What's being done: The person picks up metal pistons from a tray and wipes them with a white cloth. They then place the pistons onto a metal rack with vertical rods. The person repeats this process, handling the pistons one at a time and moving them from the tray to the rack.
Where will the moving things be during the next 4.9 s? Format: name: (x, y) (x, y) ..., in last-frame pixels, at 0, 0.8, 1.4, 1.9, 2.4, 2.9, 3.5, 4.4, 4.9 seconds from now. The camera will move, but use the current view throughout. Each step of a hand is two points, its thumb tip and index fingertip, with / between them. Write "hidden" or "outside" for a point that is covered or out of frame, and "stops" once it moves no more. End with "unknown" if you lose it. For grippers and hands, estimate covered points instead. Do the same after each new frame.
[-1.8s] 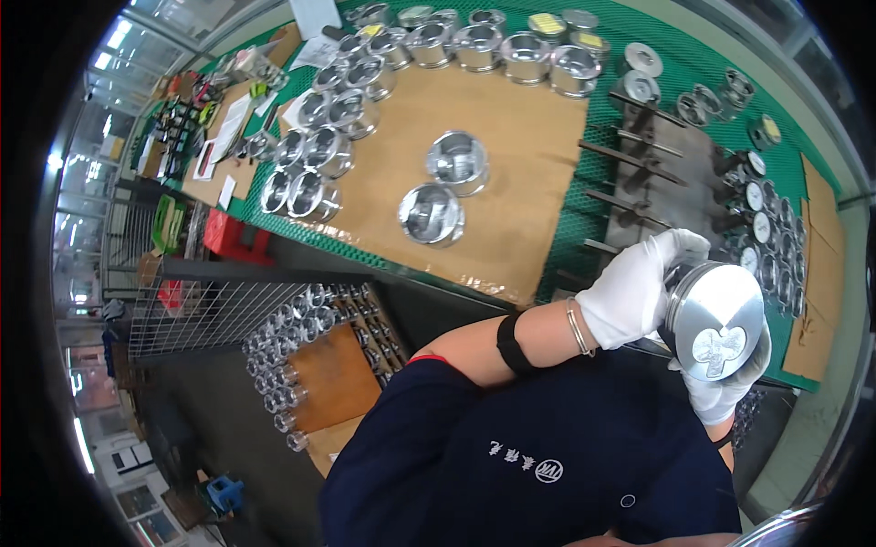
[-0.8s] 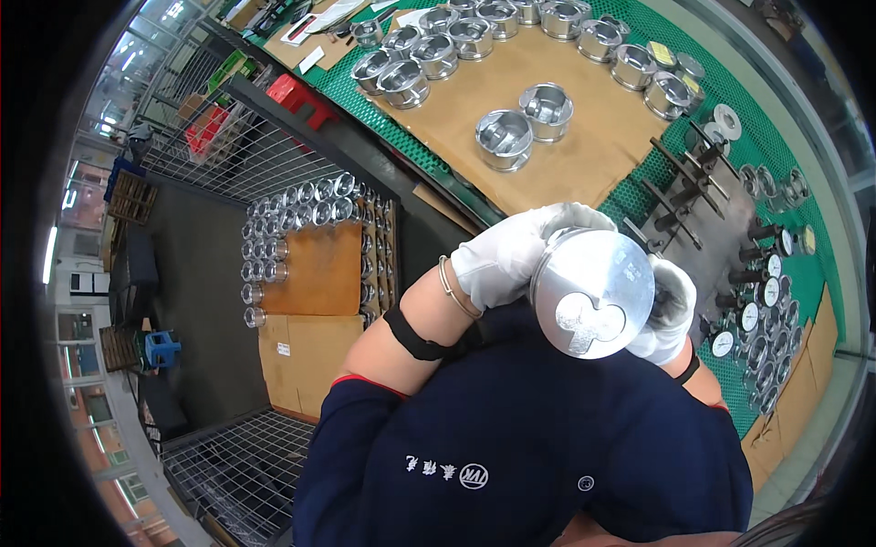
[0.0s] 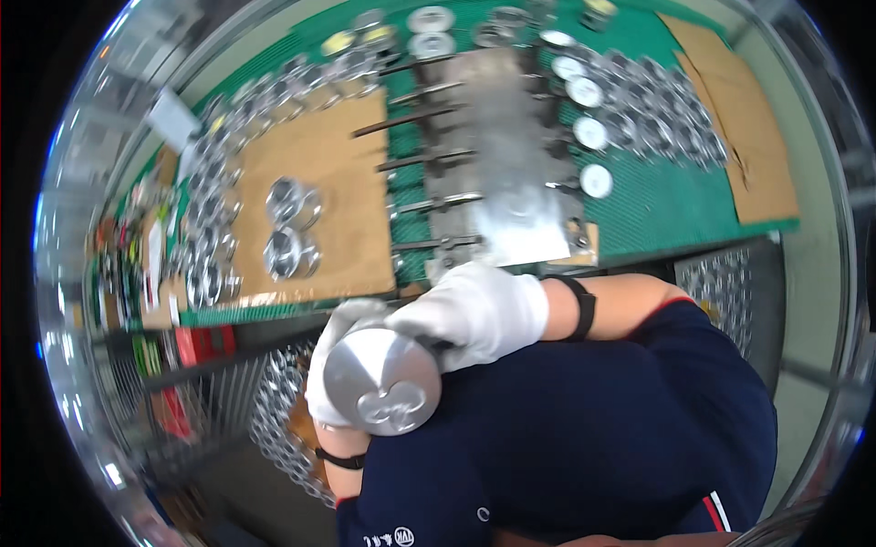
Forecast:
aluminium piston: (382, 379) (519, 375) (460, 412) (385, 416) (178, 346) (181, 292) stops
aluminium piston: (219, 283) (219, 283) (219, 283) (219, 283) (219, 283) (219, 283) (218, 282) (484, 274) (521, 210)
left hand: (358, 339)/(373, 312) (502, 346)/(517, 291) (457, 386)/(482, 312) (385, 390)/(394, 331) (175, 350)/(163, 335) (200, 304)/(198, 294) (234, 262)/(228, 275) (469, 321)/(491, 280) (477, 253)/(478, 207)
right hand: (434, 365)/(387, 325) (533, 342)/(511, 328) (494, 367)/(453, 367) (421, 367)/(355, 350) (346, 314)/(312, 274) (355, 313)/(330, 273) (410, 318)/(394, 281) (478, 330)/(521, 204) (522, 236)/(524, 168)

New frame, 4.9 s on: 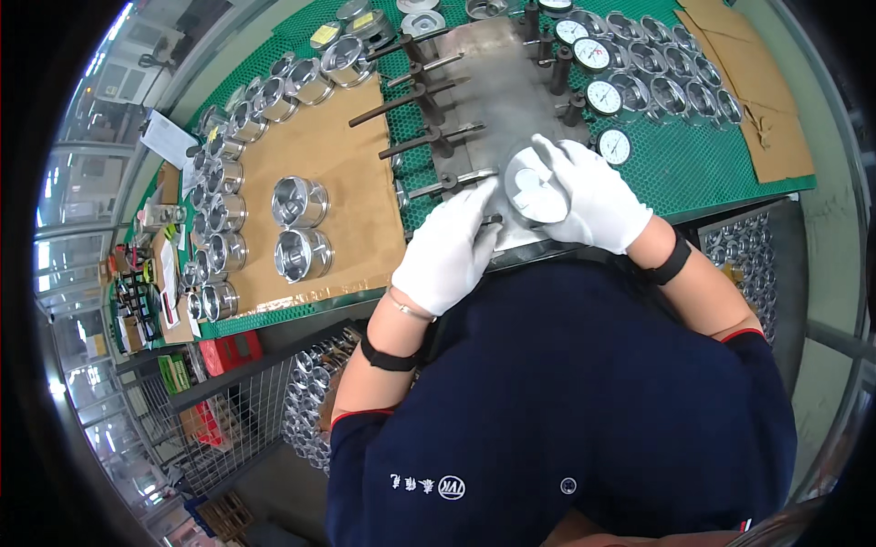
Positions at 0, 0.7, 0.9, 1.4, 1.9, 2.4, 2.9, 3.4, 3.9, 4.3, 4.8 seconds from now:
aluminium piston: (539, 185) (538, 162) (538, 156) (540, 152) (694, 152) (735, 153) (738, 132) stops
aluminium piston: (302, 254) (302, 254) (302, 254) (302, 254) (302, 254) (297, 259) (353, 250) (542, 190) (539, 180) (535, 162) (534, 160)
left hand: (497, 234)/(493, 185) (545, 196)/(508, 118) (541, 194)/(507, 114) (542, 189)/(508, 113) (436, 169)/(411, 130) (310, 290)/(298, 286) (320, 251)/(327, 246) (499, 214)/(487, 184) (542, 209)/(511, 132) (543, 194)/(514, 112) (538, 189)/(511, 111)
right hand: (543, 211)/(538, 139) (567, 230)/(564, 181) (565, 226)/(565, 172) (563, 225)/(567, 168) (707, 161)/(696, 142) (744, 156)/(734, 160) (650, 114)/(643, 88) (549, 232)/(539, 137) (566, 234)/(566, 189) (564, 225)/(566, 181) (560, 222)/(565, 179)

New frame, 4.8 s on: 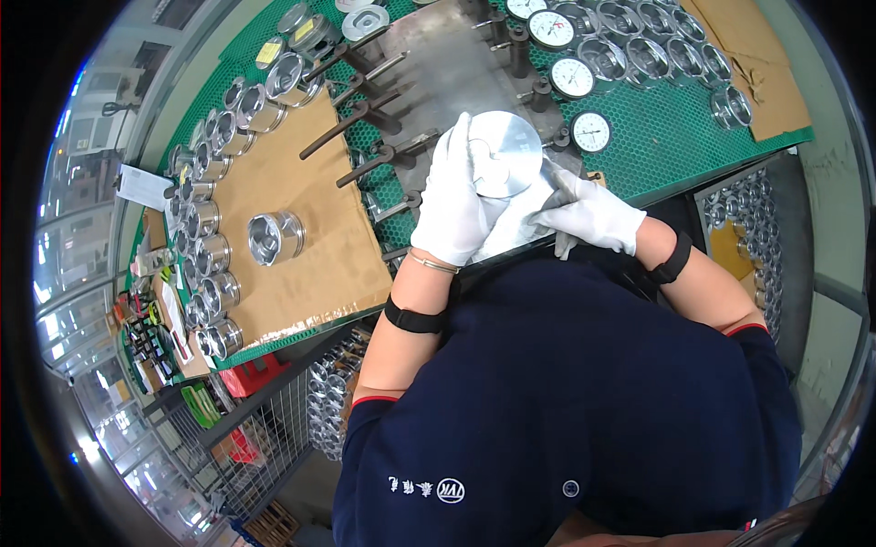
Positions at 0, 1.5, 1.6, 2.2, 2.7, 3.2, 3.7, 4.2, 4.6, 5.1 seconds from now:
aluminium piston: (502, 156) (709, 106) stops
aluminium piston: (275, 238) (339, 259) (391, 243) (503, 186) (503, 160) (500, 155) (547, 193) (677, 119) (664, 112) (667, 110)
aluminium piston: (223, 338) (223, 338) (223, 338) (223, 338) (223, 338) (223, 338) (223, 338) (223, 338) (224, 335) (256, 309)
left hand: (510, 189)/(465, 111) (299, 267)/(312, 254) (339, 262)/(356, 241) (512, 215)/(471, 145) (522, 193)/(462, 118) (528, 194)/(458, 115) (522, 207)/(498, 156) (303, 255)/(279, 250) (236, 343)/(220, 347) (275, 293)/(268, 303)
right hand: (539, 221)/(541, 167) (612, 137)/(598, 102) (549, 217)/(519, 142) (528, 212)/(509, 136) (540, 223)/(544, 168) (537, 219)/(542, 165) (575, 189)/(572, 127) (687, 124)/(682, 126) (685, 116)/(679, 119) (707, 106)/(715, 104)

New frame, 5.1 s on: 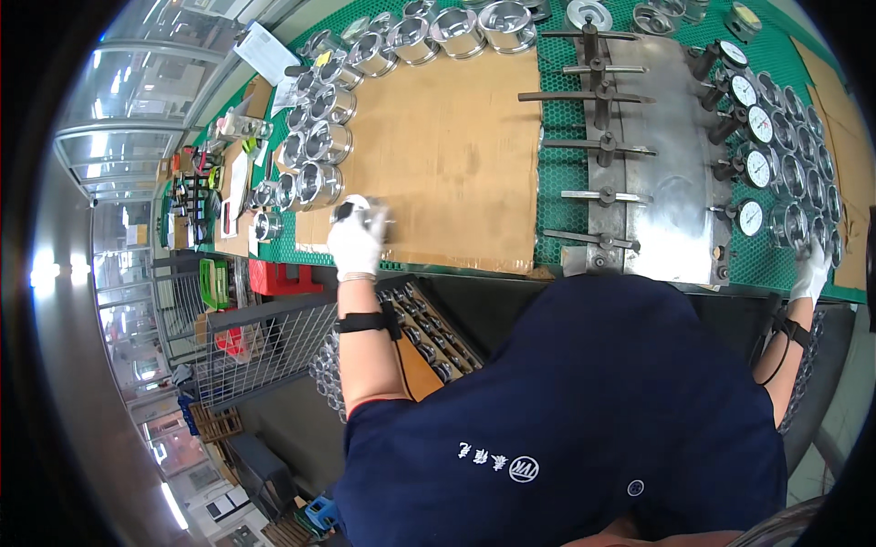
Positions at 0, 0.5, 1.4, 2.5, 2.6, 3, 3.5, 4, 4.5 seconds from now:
aluminium piston: (359, 219) (616, 230) (700, 217) (725, 229) (761, 275) (781, 260) (806, 228) hidden hidden
left hand: (382, 213)/(366, 220) (542, 225)/(550, 207) (677, 245)/(675, 165) (687, 243)/(686, 183) (707, 278)/(715, 220) (739, 546)/(761, 540) (723, 300)/(728, 289) (688, 329)/(684, 313) (646, 336)/(643, 324)
right hand: (814, 235)/(819, 235) (692, 259)/(699, 190) (682, 274)/(692, 228) (688, 269)/(719, 209) (719, 280)/(752, 217) (779, 276)/(774, 262) (774, 216)/(779, 206) (753, 197)/(763, 155) (765, 188)/(766, 163)

